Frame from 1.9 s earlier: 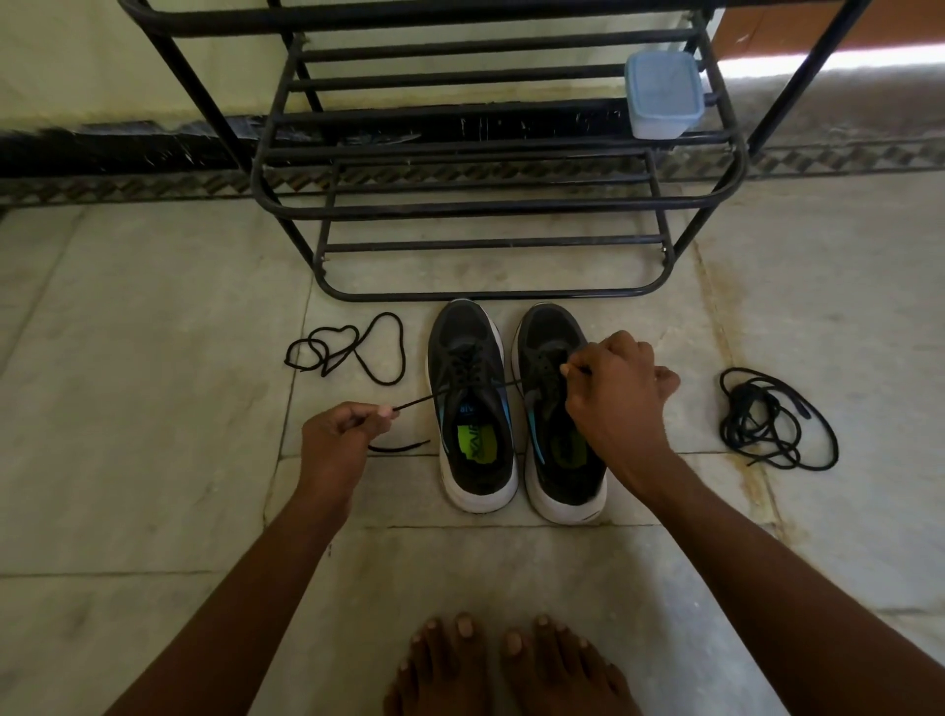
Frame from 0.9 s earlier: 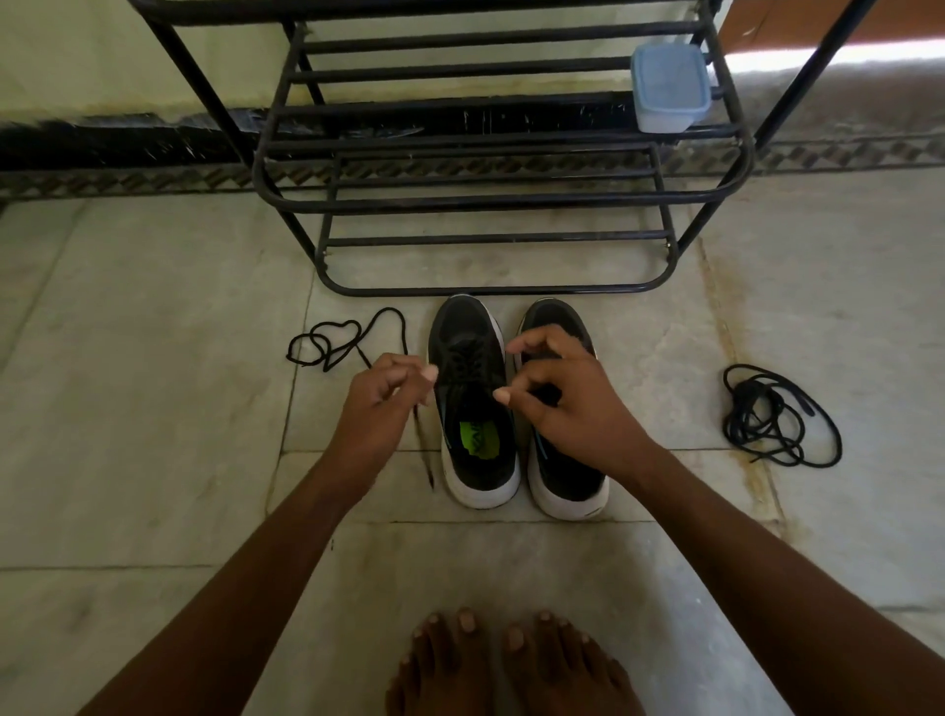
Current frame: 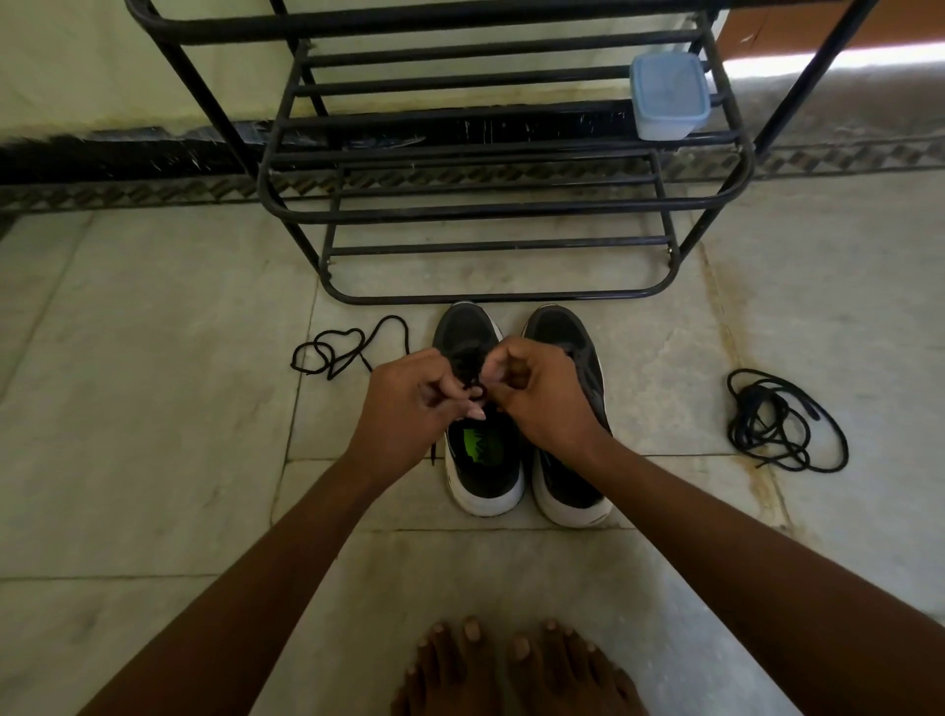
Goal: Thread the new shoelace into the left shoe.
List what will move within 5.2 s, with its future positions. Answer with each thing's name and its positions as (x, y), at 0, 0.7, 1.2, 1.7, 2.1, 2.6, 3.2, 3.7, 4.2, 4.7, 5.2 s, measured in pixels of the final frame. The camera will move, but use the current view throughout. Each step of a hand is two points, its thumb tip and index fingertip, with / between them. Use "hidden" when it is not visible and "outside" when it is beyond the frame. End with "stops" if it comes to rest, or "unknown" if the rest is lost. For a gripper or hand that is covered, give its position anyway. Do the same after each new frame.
black shoelace: (475, 384) (473, 377) (476, 369) (493, 364) (480, 368) (481, 359) (473, 364) (473, 385) stops
left hand: (481, 411)/(460, 400) (437, 365)/(438, 367) (470, 339)/(471, 344) (490, 378)/(488, 378) (463, 371)/(459, 368) (462, 357)/(461, 332) (453, 364)/(446, 347) (393, 393)/(412, 388) (387, 406)/(410, 395) (403, 409)/(415, 391) (387, 409)/(385, 398)
right hand: (489, 383)/(484, 378) (519, 377)/(508, 378) (488, 383)/(478, 378) (520, 351)/(513, 350) (496, 366)/(486, 350) (485, 356)/(484, 340) (495, 361)/(492, 334) (550, 378)/(536, 370) (553, 374)/(539, 369) (543, 371)/(532, 355) (432, 362)/(417, 364)

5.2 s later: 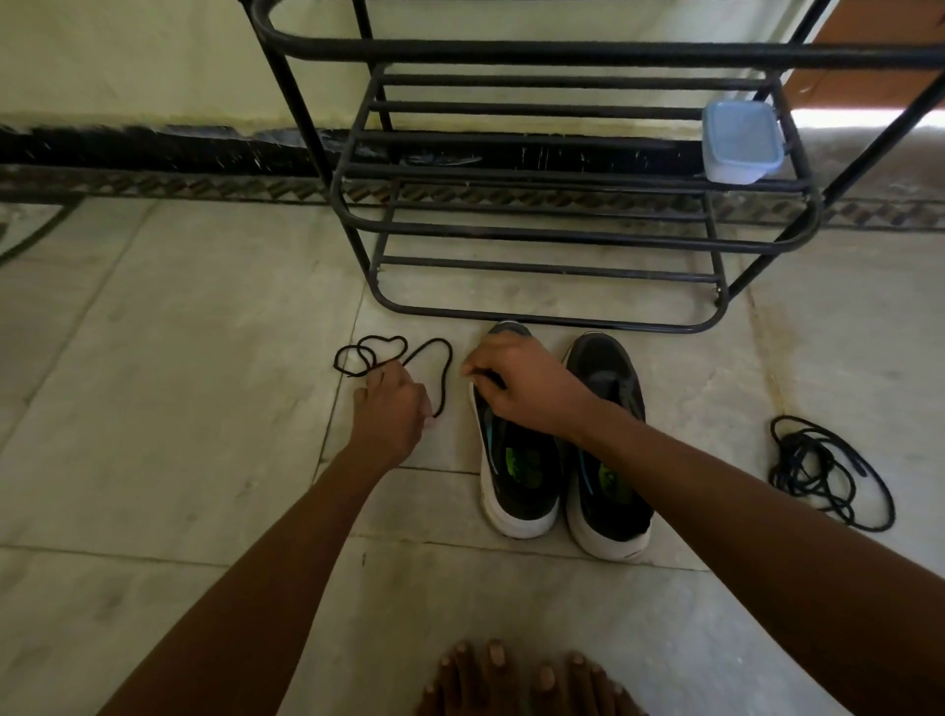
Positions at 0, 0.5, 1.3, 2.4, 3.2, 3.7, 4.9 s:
black shoelace: (393, 360) (424, 403) (414, 423) (407, 440) (429, 431) (434, 431) (457, 437)
left hand: (424, 418)/(424, 408) (326, 448)/(315, 431) (428, 388)/(433, 375) (394, 452)/(385, 447) (416, 439)/(375, 397) (420, 441)/(402, 420) (431, 425)/(421, 411)
right hand: (482, 378)/(466, 378) (473, 380)/(464, 380) (448, 363)/(442, 349) (458, 352)/(447, 365) (446, 408)/(432, 411) (466, 402)/(454, 404) (433, 400)/(436, 431)

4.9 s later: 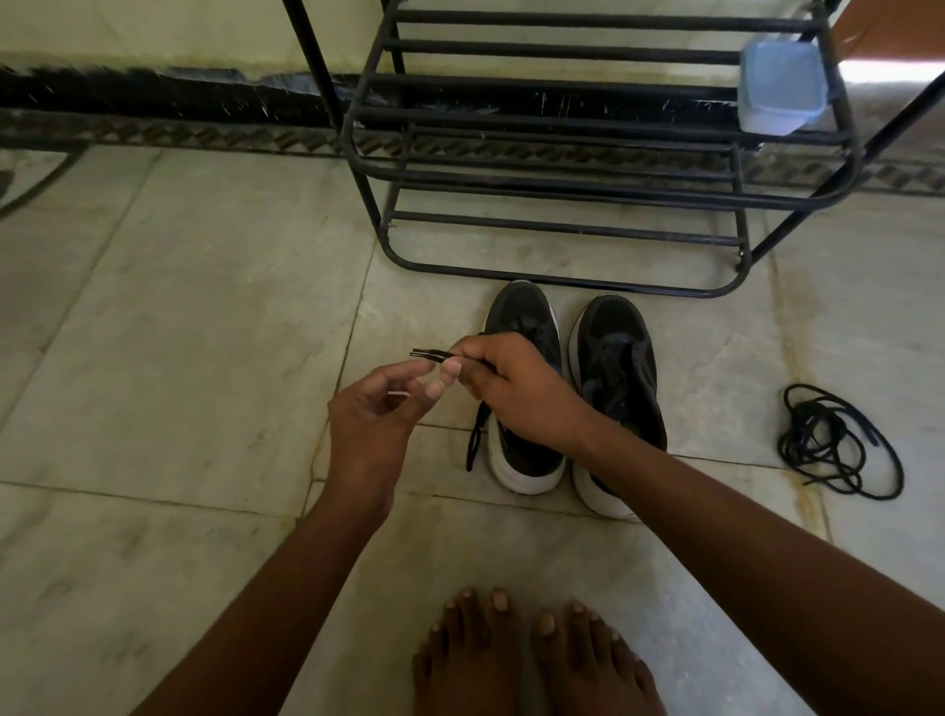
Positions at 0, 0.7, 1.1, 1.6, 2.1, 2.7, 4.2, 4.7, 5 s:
black shoelace: (470, 387) (464, 393) (388, 426) (455, 378) (391, 375) (447, 380) (424, 375) (403, 422) (414, 416)
left hand: (442, 379)/(432, 366) (426, 372)/(429, 365) (356, 317)/(380, 325) (451, 388)/(468, 398) (371, 297)/(387, 304) (439, 357)/(467, 376) (399, 377)/(410, 358) (365, 368)/(387, 361) (404, 358)/(419, 352)
right hand: (445, 354)/(448, 384) (445, 377)/(445, 401) (403, 467)/(421, 475) (454, 341)/(468, 353) (423, 407)/(433, 422) (462, 325)/(469, 340) (482, 352)/(485, 372) (456, 406)/(459, 413) (408, 420)/(404, 356)

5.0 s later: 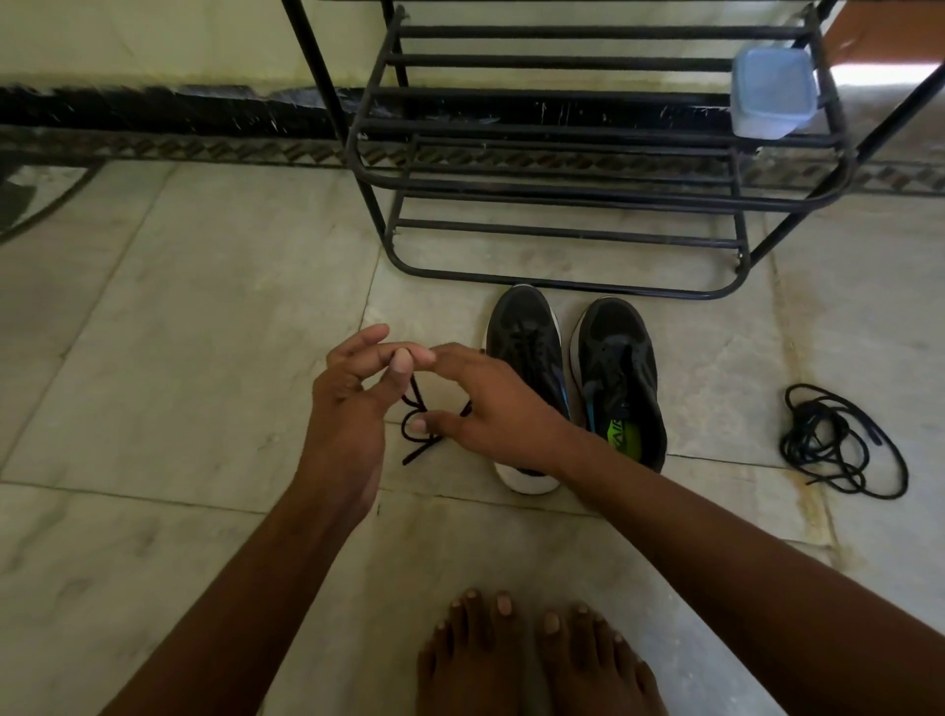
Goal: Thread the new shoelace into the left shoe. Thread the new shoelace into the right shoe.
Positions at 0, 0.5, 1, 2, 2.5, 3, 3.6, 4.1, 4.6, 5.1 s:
black shoelace: (416, 415) (454, 411) (467, 412) (593, 425) (627, 513) (617, 504) (603, 529) (608, 513) (585, 501) (584, 504)
left hand: (406, 358)/(421, 352) (413, 381)/(428, 367) (435, 392)/(443, 383) (560, 490)/(570, 491) (610, 469)/(614, 459) (627, 367)/(623, 361) (581, 364)/(583, 352) (614, 338)/(601, 330) (609, 339)/(622, 345) (609, 349)/(623, 350)
right hand: (410, 418)/(407, 357) (431, 404)/(440, 432) (451, 412)/(470, 435) (633, 320)/(611, 335) (692, 335)/(670, 353) (642, 379)/(620, 390) (579, 436)/(565, 443) (663, 379)/(657, 378) (632, 401)/(641, 385) (670, 380)/(653, 378)

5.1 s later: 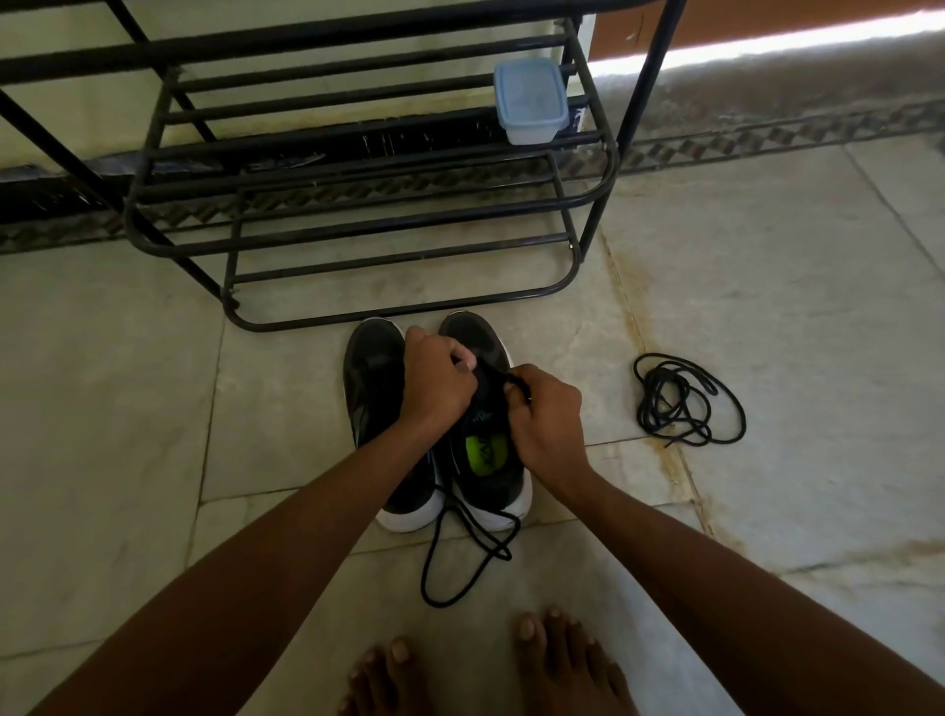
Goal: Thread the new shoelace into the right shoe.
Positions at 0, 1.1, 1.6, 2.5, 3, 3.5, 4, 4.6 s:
black shoelace: (464, 526) (466, 527) (466, 528) (471, 421) (481, 411) (478, 455) (474, 444) (428, 287)
left hand: (460, 365)/(471, 363) (473, 360)/(476, 360) (474, 364)/(480, 362) (474, 368)/(475, 362) (474, 370)/(475, 364) (470, 483)/(453, 463) (465, 463)/(469, 465) (342, 250)/(386, 268)
right hand: (516, 384)/(502, 384) (494, 348)/(505, 356) (508, 341)/(510, 347) (555, 280)/(558, 294) (545, 413)/(563, 397) (545, 422)/(557, 420) (521, 391)/(517, 380) (467, 340)/(449, 347)

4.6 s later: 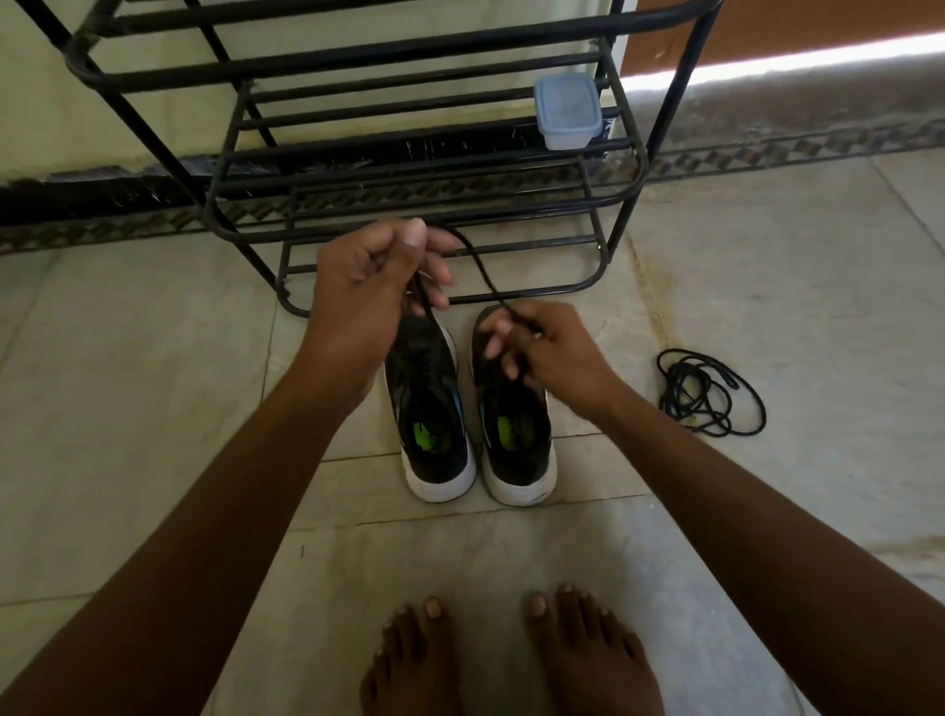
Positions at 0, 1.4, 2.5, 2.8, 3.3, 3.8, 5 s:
black shoelace: (475, 269) (548, 354) (546, 381) (550, 382) (526, 368) (510, 353) (578, 366)
left hand: (409, 231)/(442, 248) (490, 317)/(492, 320) (502, 357)/(489, 352) (496, 370)/(488, 355) (482, 358)/(487, 356) stops
right hand: (505, 321)/(488, 327) (554, 337)/(547, 323) (518, 360)/(523, 362) (520, 331)/(529, 337) (511, 347)/(503, 343) (507, 354)/(505, 355) (503, 355)/(494, 356)

